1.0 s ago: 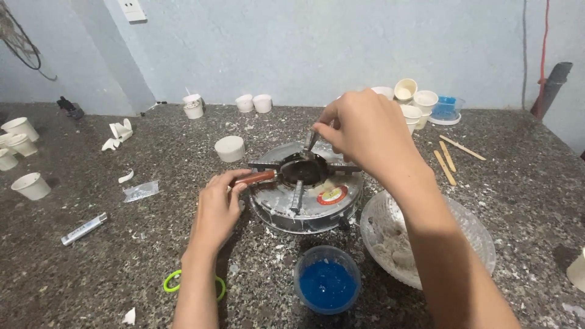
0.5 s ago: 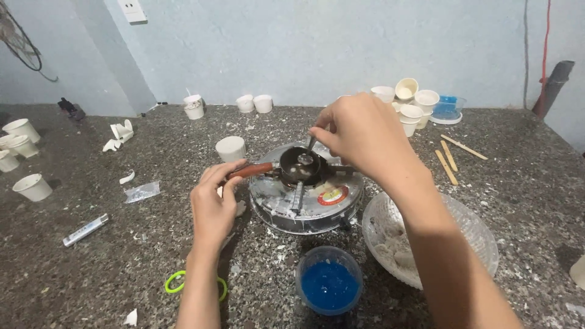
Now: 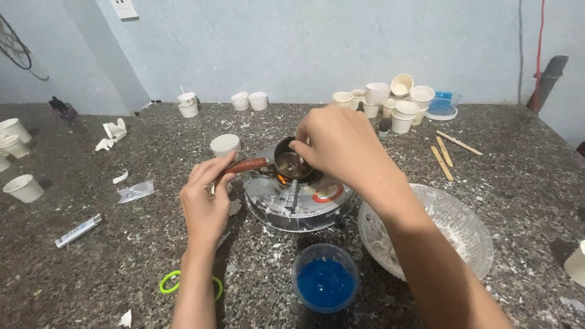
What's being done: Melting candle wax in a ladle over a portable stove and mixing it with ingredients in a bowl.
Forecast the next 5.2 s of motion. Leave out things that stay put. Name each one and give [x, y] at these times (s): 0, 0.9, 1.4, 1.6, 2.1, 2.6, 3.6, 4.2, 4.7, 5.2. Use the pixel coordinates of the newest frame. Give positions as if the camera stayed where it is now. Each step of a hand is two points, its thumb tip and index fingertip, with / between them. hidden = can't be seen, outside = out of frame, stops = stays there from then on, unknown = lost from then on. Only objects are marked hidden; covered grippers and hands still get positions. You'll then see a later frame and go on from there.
metal spoon: [298, 154] [304, 146] [304, 148] [304, 148] [295, 156] [298, 146] [300, 140] [302, 144] [295, 150] [302, 151]
right hand: [298, 145]/[303, 146] [310, 125]/[317, 133] [311, 126]/[317, 131] [309, 128]/[316, 133] [299, 136]/[308, 145] [302, 130]/[310, 137] [306, 125]/[311, 129] [306, 133]/[312, 137] [301, 132]/[305, 135] [305, 134]/[307, 136]

